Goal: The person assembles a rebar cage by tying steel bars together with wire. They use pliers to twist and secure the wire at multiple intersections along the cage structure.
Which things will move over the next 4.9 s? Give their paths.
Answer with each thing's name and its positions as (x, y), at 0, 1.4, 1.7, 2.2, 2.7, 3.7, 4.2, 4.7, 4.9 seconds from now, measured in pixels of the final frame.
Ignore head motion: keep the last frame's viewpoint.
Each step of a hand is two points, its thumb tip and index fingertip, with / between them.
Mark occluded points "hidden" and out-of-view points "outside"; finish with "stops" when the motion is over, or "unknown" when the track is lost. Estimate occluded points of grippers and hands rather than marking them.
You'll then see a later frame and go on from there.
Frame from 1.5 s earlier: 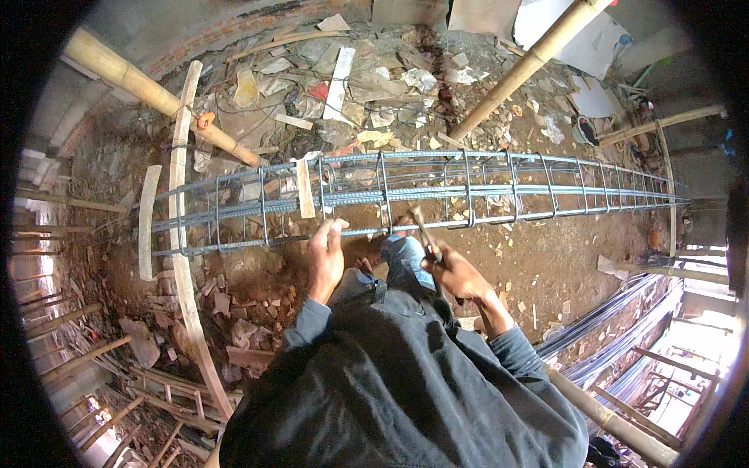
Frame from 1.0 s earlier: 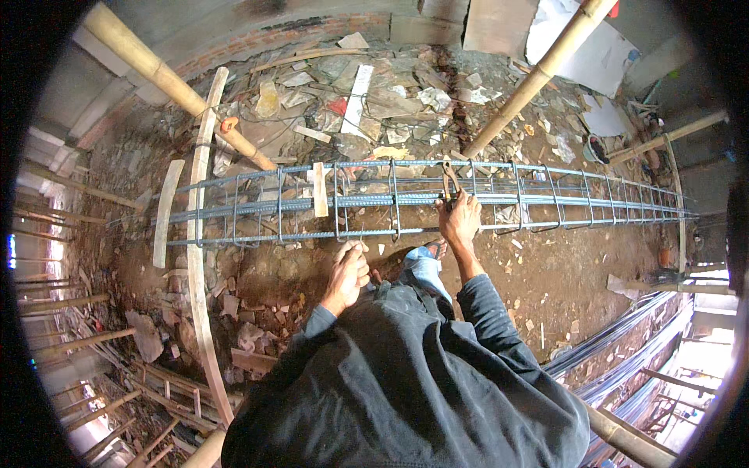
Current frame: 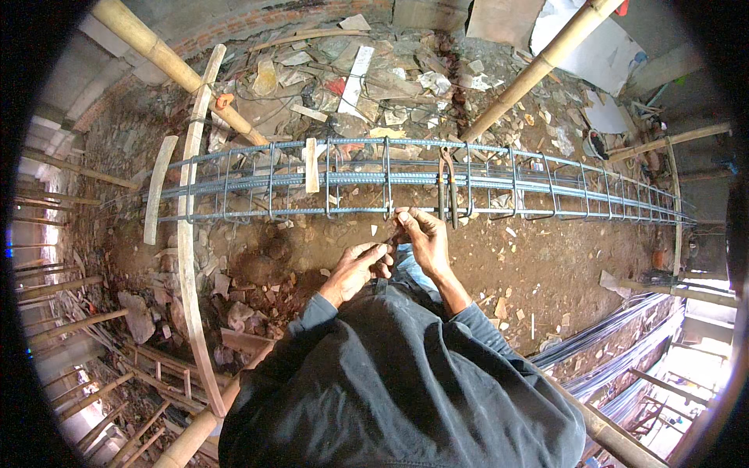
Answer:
thin piece of tie wire: (391, 238) (385, 223) (389, 213) stops
left hand: (382, 246)/(390, 251) (367, 220)/(368, 220) (378, 210)/(378, 207) (382, 215)/(383, 210) (386, 216)/(387, 211) (380, 214)/(384, 214) (371, 212)/(380, 210) stops
right hand: (403, 215)/(396, 217) (399, 223)/(398, 222) (405, 203)/(411, 196) (402, 201)/(401, 200) (402, 224)/(402, 220) (385, 205)/(407, 183) (385, 204)/(403, 185) (401, 216)/(404, 200) (393, 213)/(393, 198)

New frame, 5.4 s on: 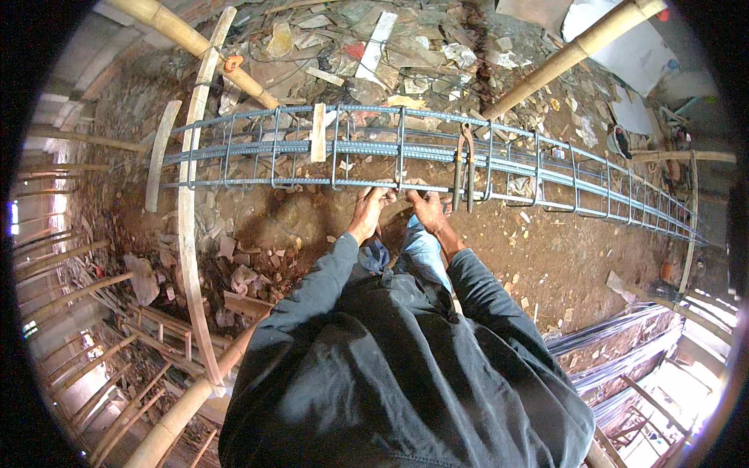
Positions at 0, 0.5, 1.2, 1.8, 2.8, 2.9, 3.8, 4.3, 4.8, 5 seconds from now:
short wooden spacer stick: (318, 132) (318, 132) (318, 132) (318, 132) (318, 132) (318, 132) (319, 125) (379, 183) (370, 178) (371, 180)
left hand: (384, 186)/(391, 184) (383, 190)/(388, 190) (385, 194)/(386, 190) (381, 187)/(388, 195) (392, 200)/(399, 208) (393, 201)/(401, 209) (325, 137)/(312, 123) (374, 194)/(386, 175) (365, 189)/(376, 170) (364, 191)/(377, 173)
right hand: (406, 189)/(402, 188) (406, 192)/(402, 178) (406, 193)/(403, 196) (403, 199)/(402, 197) (404, 207)/(398, 205) (405, 208)/(399, 206) (404, 195)/(404, 202) stops

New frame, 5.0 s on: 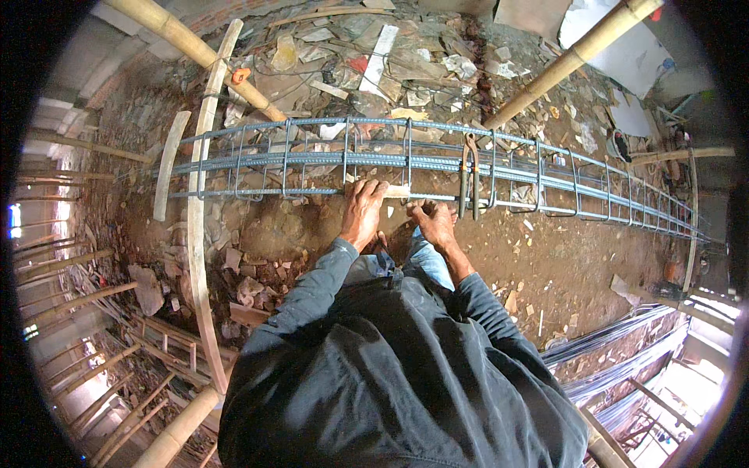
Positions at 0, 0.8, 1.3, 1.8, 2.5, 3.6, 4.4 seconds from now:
steel tying pliers: (469, 172) (469, 172) (469, 172) (470, 168) (432, 245) (432, 234) (427, 242)
short wooden spacer stick: (379, 191) (371, 186) (300, 166) (300, 172) stops
left hand: (373, 201)/(385, 184) (361, 195)/(369, 176) (308, 175)/(296, 163) (376, 217)/(377, 220) (398, 174)/(403, 180) (401, 182)/(405, 187) (401, 186)/(404, 190)
right hand: (413, 207)/(414, 213) (413, 204)/(409, 207) (419, 206)/(421, 212) (455, 199)/(480, 177) (433, 270)/(437, 239) (439, 260)/(438, 232) (427, 263)/(424, 264)

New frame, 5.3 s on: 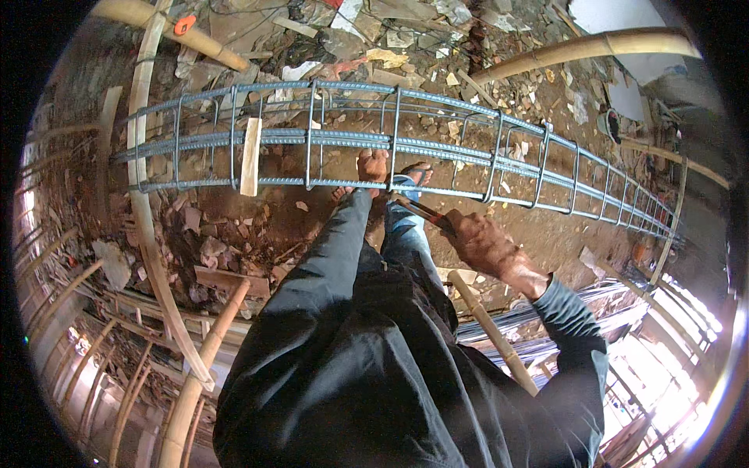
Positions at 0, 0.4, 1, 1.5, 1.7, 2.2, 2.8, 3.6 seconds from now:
steel tying pliers: (428, 215) (434, 200) (437, 211) (416, 235) (419, 235) (422, 236) (414, 236) (415, 239)
left hand: (382, 155)/(381, 155) (392, 153)/(389, 153) (396, 148)/(391, 155) (390, 141)/(391, 152) (391, 143)/(392, 152) (390, 150)/(391, 155) stops
right hand: (447, 232)/(452, 221) (462, 218)/(466, 212) (457, 231)/(459, 225) (426, 253)/(416, 243) (424, 258)/(420, 250) (420, 261)/(420, 239) (422, 255)/(413, 244) (424, 279)/(411, 275)

